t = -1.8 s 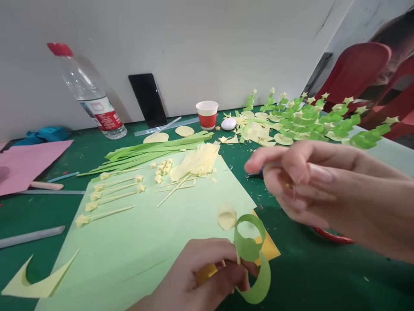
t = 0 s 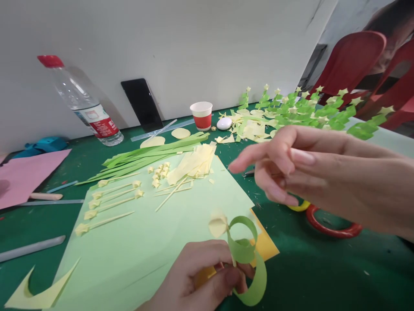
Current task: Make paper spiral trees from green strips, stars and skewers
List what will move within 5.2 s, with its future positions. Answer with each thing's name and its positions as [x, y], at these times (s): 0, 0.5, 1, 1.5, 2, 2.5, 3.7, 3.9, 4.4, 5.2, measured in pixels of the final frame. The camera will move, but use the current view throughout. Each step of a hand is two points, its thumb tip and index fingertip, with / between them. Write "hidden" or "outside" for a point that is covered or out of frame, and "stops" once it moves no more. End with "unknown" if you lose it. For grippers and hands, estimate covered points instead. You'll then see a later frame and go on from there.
green paper spiral tree on star-topped skewer: [241, 248] [242, 247] [241, 246] [241, 247] [241, 247] [242, 247] [242, 242] [242, 241] [244, 240] [240, 237]
left hand: [251, 266]/[265, 289] [249, 265]/[264, 287] [243, 264]/[261, 293] [245, 265]/[264, 297] [246, 264]/[265, 292] [245, 264]/[265, 295] unknown
right hand: [271, 156]/[301, 192] [260, 175]/[267, 198] unknown

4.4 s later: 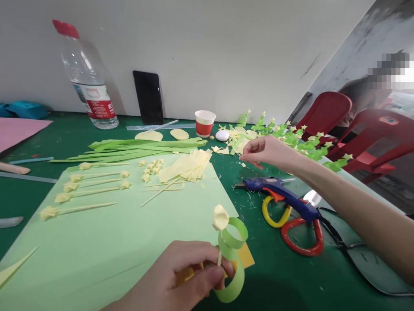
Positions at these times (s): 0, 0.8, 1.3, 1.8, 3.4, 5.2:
green paper spiral tree on star-topped skewer: [230, 244] [227, 242] [222, 235] [216, 227] stops
left hand: [229, 265]/[234, 296] [232, 265]/[229, 281] [230, 268]/[233, 281] [225, 257]/[231, 269] [225, 259]/[231, 291] [223, 257]/[222, 295]
right hand: [238, 159]/[248, 163] [247, 152]/[254, 157] [243, 190]/[243, 200] [275, 196]/[290, 197] unknown

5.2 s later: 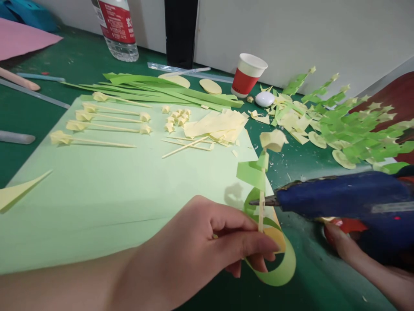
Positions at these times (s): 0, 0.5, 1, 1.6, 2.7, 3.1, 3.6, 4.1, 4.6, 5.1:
green paper spiral tree on star-topped skewer: [263, 203] [259, 200] [257, 200] [258, 204] [268, 206] [284, 210] hidden hidden [324, 165] [273, 170]
left hand: [274, 242]/[280, 292] [271, 240]/[261, 276] [279, 238]/[257, 276] [276, 243]/[257, 277] [277, 255]/[278, 300] [279, 256]/[280, 286] [278, 247]/[277, 235] [249, 212]/[261, 186] [269, 213]/[272, 214] [274, 215]/[292, 257]

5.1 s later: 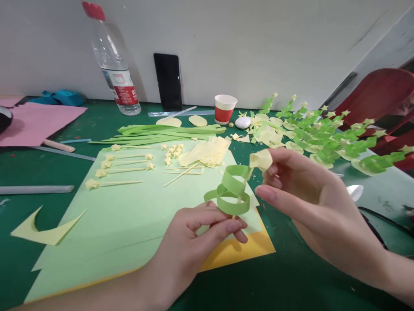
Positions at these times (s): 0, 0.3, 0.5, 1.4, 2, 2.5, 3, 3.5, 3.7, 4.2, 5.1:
green paper spiral tree on star-topped skewer: [236, 186] [233, 186] [232, 186] [236, 189] [237, 192] [237, 191] [242, 195] [266, 184] [258, 184] [249, 195] [240, 201]
left hand: [240, 218]/[252, 245] [239, 217]/[250, 247] [238, 219]/[249, 245] [242, 219]/[251, 252] [243, 226]/[255, 260] [243, 228]/[254, 261] [246, 229]/[254, 255] [247, 235]/[237, 208] [235, 218]/[228, 185] [233, 213]/[234, 208] [232, 213]/[224, 208]
right hand: [250, 188]/[251, 167] [240, 203]/[243, 202] [240, 201]/[244, 211] [237, 206]/[251, 205] [233, 202]/[256, 204] [233, 213]/[255, 205] [255, 197]/[256, 175] [299, 173]/[294, 176] [275, 163]/[271, 169] [262, 173]/[257, 173] [247, 181]/[250, 183]

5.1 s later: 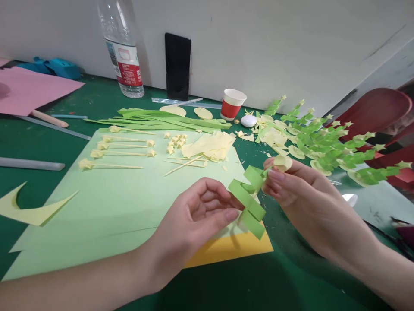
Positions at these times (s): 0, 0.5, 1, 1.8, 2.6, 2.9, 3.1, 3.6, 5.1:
green paper spiral tree on star-topped skewer: [251, 195] [254, 191] [252, 195] [263, 182] [265, 185] [255, 188] [248, 190] [234, 176] [220, 194]
left hand: [241, 208]/[231, 202] [225, 192]/[227, 192] [255, 234]/[234, 214] [228, 197]/[221, 195] [231, 215]/[239, 216] [227, 195]/[233, 185] [253, 204]/[252, 203] [238, 177]/[227, 182] [228, 193]/[222, 198]
right hand: [263, 175]/[264, 178] [274, 171]/[278, 179] [273, 183]/[285, 200] [283, 173]/[286, 175] [281, 175]/[285, 183] [268, 179]/[267, 188] [266, 187]/[257, 196] [249, 175]/[233, 191] [198, 109]/[202, 109]

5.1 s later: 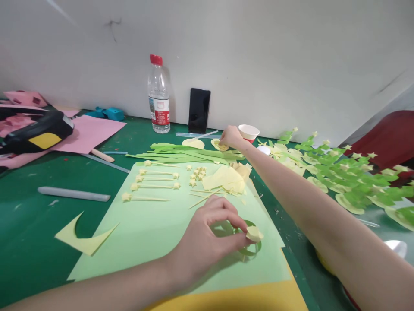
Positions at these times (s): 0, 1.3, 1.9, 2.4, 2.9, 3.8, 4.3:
green paper spiral tree on star-topped skewer: [249, 238] [252, 240] [255, 241] [256, 215] [243, 234] [258, 228] [261, 233]
blue hot glue gun: [364, 230] [364, 230] [364, 230] [364, 230] [364, 230] [364, 230] [346, 222]
pale yellow paper disc: [219, 144] [253, 158] [285, 197] [254, 274] stops
left hand: [256, 237]/[252, 243] [252, 233]/[248, 242] [251, 229]/[248, 240] [242, 202]/[249, 210] [232, 219]/[237, 228] [251, 217]/[247, 225] [258, 224]/[253, 231]
right hand: [216, 141]/[219, 140] [252, 155]/[251, 158] [272, 185]/[270, 187] [278, 224]/[277, 226] unknown

